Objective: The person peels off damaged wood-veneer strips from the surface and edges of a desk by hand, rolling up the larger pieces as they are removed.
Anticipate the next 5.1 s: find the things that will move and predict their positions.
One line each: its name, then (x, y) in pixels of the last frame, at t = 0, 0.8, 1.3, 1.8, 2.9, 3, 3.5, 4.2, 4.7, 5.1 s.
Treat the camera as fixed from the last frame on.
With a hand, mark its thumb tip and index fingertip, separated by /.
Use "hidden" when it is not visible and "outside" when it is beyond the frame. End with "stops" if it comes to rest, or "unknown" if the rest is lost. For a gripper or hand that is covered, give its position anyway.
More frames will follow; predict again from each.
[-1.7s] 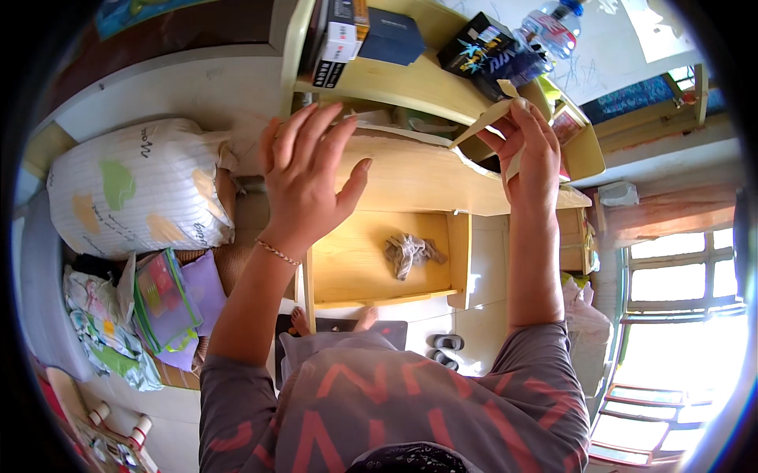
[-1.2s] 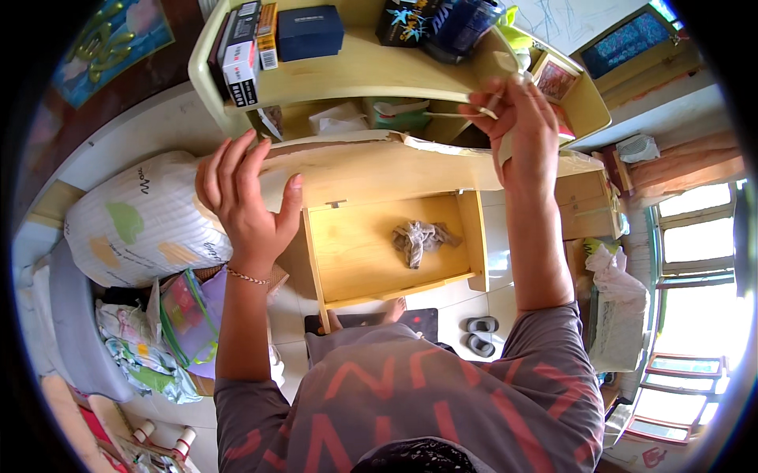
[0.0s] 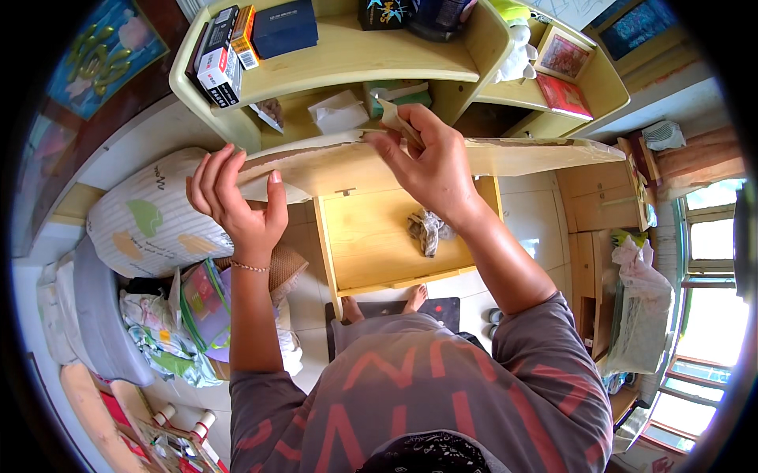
hinged wooden desk top: (379, 166) (390, 168) (391, 171) (391, 169) (422, 141) (396, 134) stops
narrow veneer edge strip: (399, 123) (471, 111) (512, 126) (607, 136) (541, 248) (531, 259) (501, 250) hidden hidden hidden
left hand: (271, 172)/(242, 150) (279, 180)/(239, 156) (273, 183)/(234, 159) (268, 184)/(230, 158) (295, 139)/(252, 120) (395, 181)/(381, 161) (499, 246)/(498, 245) (495, 224)/(517, 225) (489, 234)/(504, 230) (489, 231)/(512, 227)
right hand: (373, 142)/(395, 122) (481, 104)/(472, 110) (530, 112)/(519, 115) (629, 134)/(617, 130) (548, 234)/(537, 247) (536, 236)/(526, 250) (504, 235)/(500, 233) (501, 236)/(500, 207) (492, 265)/(487, 234) (495, 271)/(497, 229)

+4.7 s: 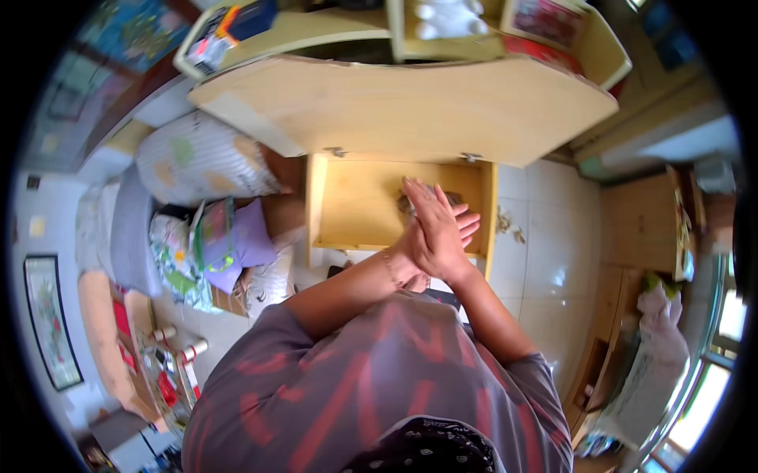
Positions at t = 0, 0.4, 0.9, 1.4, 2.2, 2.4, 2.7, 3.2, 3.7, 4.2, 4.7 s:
hinged wooden desk top: (403, 110) (403, 110) (403, 110) (403, 110) (403, 110) (403, 110) (426, 91) (433, 90) (432, 92) (423, 92) (417, 90)
left hand: (444, 205)/(472, 210) (431, 194)/(471, 202) (422, 170)/(452, 191) (361, 205)/(369, 208) (317, 163)/(320, 162) (325, 155)/(327, 155) (331, 153)/(332, 155) (327, 154)/(328, 158) (322, 153)/(320, 159) (291, 167)/(288, 177) (290, 146)/(289, 152)
right hand: (421, 228)/(414, 189) (408, 228)/(419, 183) (451, 238)/(455, 211) (546, 252)/(561, 248) (345, 173)/(345, 168) (291, 80)/(283, 64) (285, 56)/(305, 31) (295, 51)/(325, 26) (303, 46)/(334, 21) (300, 46)/(330, 22) (307, 43)/(339, 17)

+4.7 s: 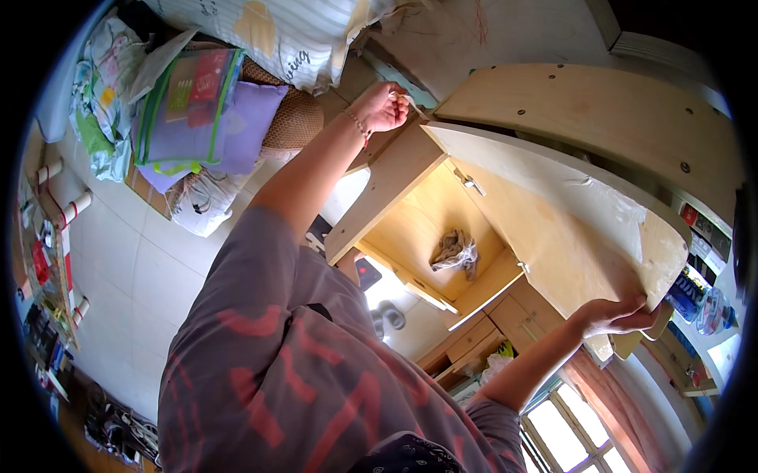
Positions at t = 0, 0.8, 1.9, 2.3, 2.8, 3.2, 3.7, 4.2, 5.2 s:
hinged wooden desk top: (566, 219) (482, 272) (421, 241) stops
long wide veneer strip: (410, 103) (419, 110) (444, 160) (443, 163) (440, 163) (436, 152) (442, 185) (458, 255) (477, 310)
left hand: (407, 91)/(399, 95) (424, 98)/(417, 98) (419, 181)/(411, 177) (412, 187)/(409, 183) (409, 185)/(422, 176) (412, 190)/(424, 177) (427, 217)/(432, 197) (426, 222)/(443, 200) (466, 321)/(480, 314)
right hand: (645, 299)/(656, 296) (533, 359)/(553, 370) (355, 334)/(353, 313) (340, 302)/(344, 281) (376, 270)/(376, 263) (416, 144)/(409, 160) (444, 196)/(429, 192) (454, 280)/(442, 280) (496, 292)/(476, 291)

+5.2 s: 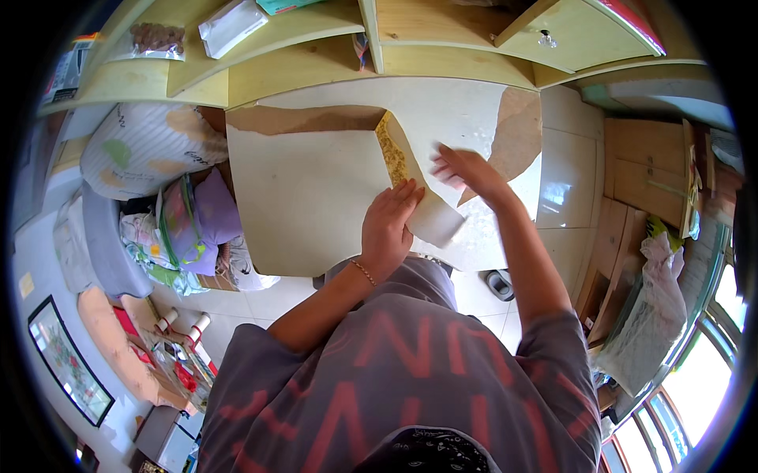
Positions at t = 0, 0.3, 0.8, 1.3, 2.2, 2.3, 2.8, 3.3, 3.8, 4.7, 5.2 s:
long wide veneer strip: (411, 189) (433, 208) (514, 282) (546, 273) (494, 258) (505, 261) (494, 246) (552, 184) hidden hidden hidden
left hand: (410, 212)/(421, 190) (423, 242)/(444, 215) (433, 191)/(434, 167) (512, 269)/(510, 264) (505, 256)/(506, 220) (516, 262)/(510, 243) (499, 242)/(491, 225) (379, 146)/(374, 126) (373, 142)/(367, 136) (267, 181)/(257, 176) (265, 181)/(253, 176)
right hand: (441, 148)/(437, 168) (408, 152)/(417, 165) (555, 259)/(547, 256) (581, 246)/(572, 256) (511, 238)/(493, 244) (525, 240)/(516, 232) (506, 258)/(507, 250) (555, 213)/(559, 203) (407, 179)/(403, 173) (277, 97)/(276, 94) (287, 94)/(285, 91)

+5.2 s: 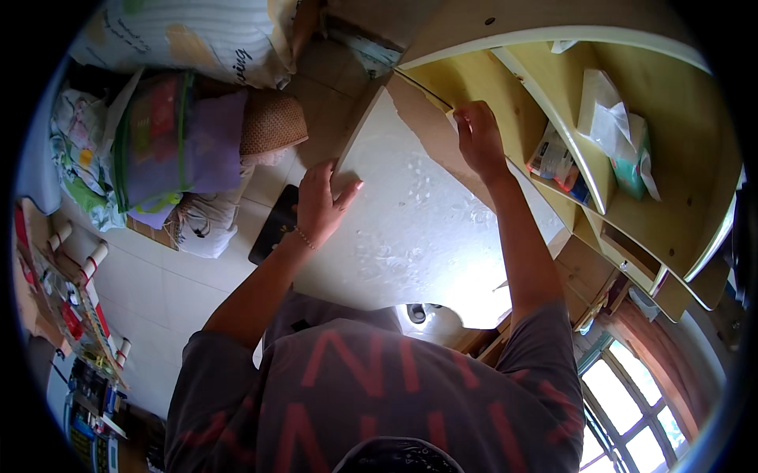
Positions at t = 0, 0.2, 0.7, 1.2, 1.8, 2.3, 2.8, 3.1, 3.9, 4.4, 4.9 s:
cream veneer strip: hidden hidden hidden (466, 149) (465, 136) (467, 135) (456, 127) (459, 135) (485, 147) (481, 145) (483, 155)
left hand: (359, 184)/(337, 162) (359, 184)/(336, 163) (356, 181)/(334, 155) (444, 163)/(442, 156) (465, 145)/(458, 148) (524, 211)/(522, 211) (354, 208)/(321, 191) (307, 243)/(272, 232) (311, 248)/(273, 238) (462, 148)/(470, 131) (464, 142)/(468, 136)
right hand: (458, 117)/(460, 113) (449, 109)/(459, 115) (459, 114)/(456, 129) (482, 138)/(476, 153) (501, 182)/(482, 193) (487, 140)/(495, 155) (450, 122)/(455, 147) (458, 130)/(458, 140) (497, 140)/(505, 158) (497, 139)/(505, 158) (472, 158)/(486, 155)

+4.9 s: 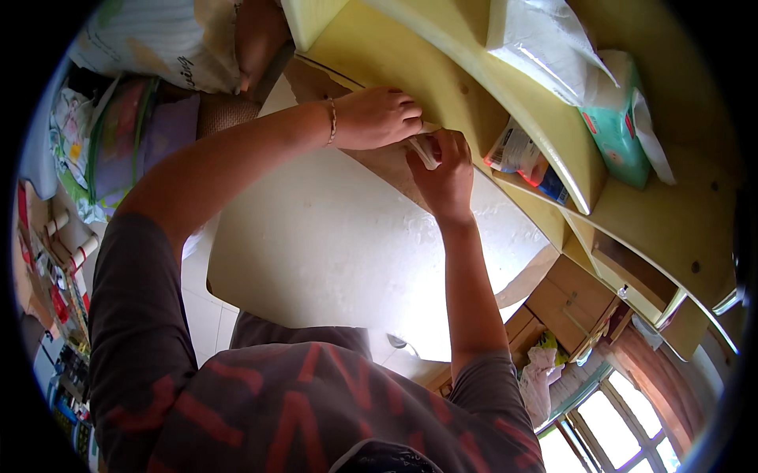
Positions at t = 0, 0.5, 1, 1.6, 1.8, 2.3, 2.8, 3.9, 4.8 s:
cream veneer strip: (423, 147) (424, 124) (410, 116) (398, 94) (401, 93) (449, 142) (462, 165) (526, 232) (519, 235)
small veneer scrap: hidden (391, 103) (414, 90) (350, 55) (270, 89) (267, 103) hidden hidden hidden
left hand: (399, 132)/(405, 125) (375, 106)/(379, 100) (391, 98)/(402, 91) (359, 82)/(353, 66) (290, 114)/(279, 91) (296, 120)/(276, 93) (433, 181)/(436, 159) (487, 212)/(482, 212) (498, 245)/(493, 243)
right hand: (410, 151)/(427, 147) (415, 135)/(425, 139) (402, 122)/(423, 128) (393, 104)/(409, 111) (396, 101)/(411, 121) (455, 142)/(447, 146) (488, 175)/(477, 173) (551, 264)/(534, 259) (560, 251)/(544, 247)

